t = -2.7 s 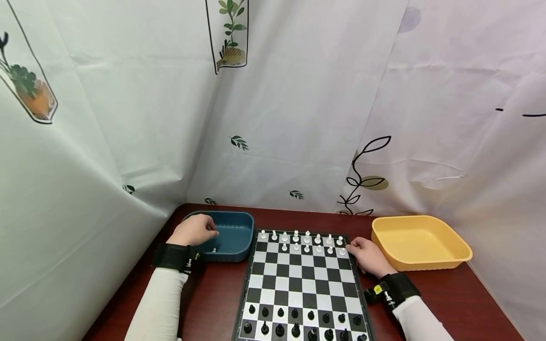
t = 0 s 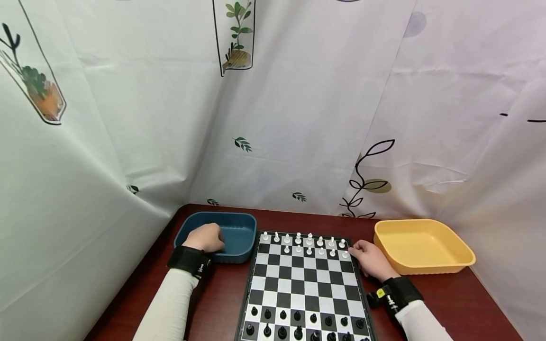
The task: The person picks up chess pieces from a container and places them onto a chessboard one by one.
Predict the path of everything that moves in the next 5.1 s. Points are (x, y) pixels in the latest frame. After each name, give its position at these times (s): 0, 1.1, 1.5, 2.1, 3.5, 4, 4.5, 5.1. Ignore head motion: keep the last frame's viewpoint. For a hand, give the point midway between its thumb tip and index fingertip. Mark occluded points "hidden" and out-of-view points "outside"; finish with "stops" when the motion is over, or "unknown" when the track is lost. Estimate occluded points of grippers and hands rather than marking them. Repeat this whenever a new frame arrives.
white chess pawn: hidden (247, 224) (265, 233) (276, 243) (276, 248) stops
left hand: (216, 248) (250, 227) (268, 236) (279, 245) (279, 248) (280, 248) (276, 237) (242, 223)

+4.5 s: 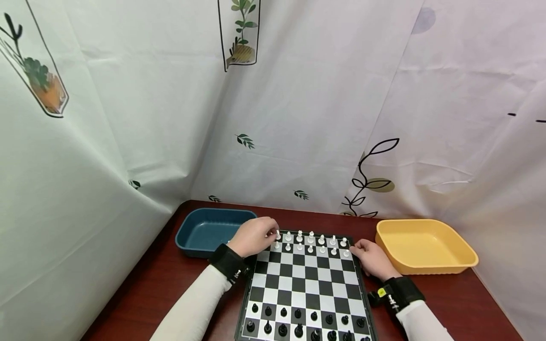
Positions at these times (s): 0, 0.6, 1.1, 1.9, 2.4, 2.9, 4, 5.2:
white chess pawn: (234, 238) (234, 238) (234, 238) (234, 238) (243, 237) hidden (241, 228) (260, 227)
left hand: (278, 235) (244, 220) (231, 237) (235, 247) (237, 243) (239, 241) (238, 230) (258, 230)

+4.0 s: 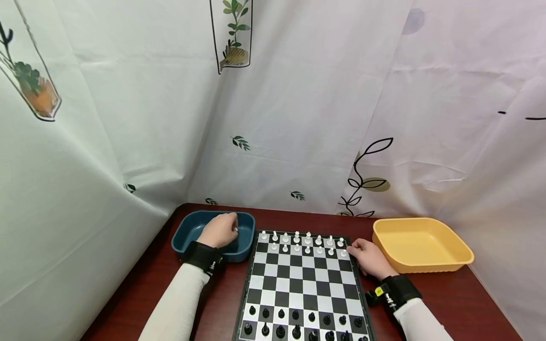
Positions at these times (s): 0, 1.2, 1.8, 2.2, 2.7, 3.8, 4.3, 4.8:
white chess pawn: (235, 228) (253, 227) (259, 234) (262, 238) (263, 241) (262, 245) stops
left hand: (235, 232) (254, 231) (262, 237) (263, 239) (265, 242) stops

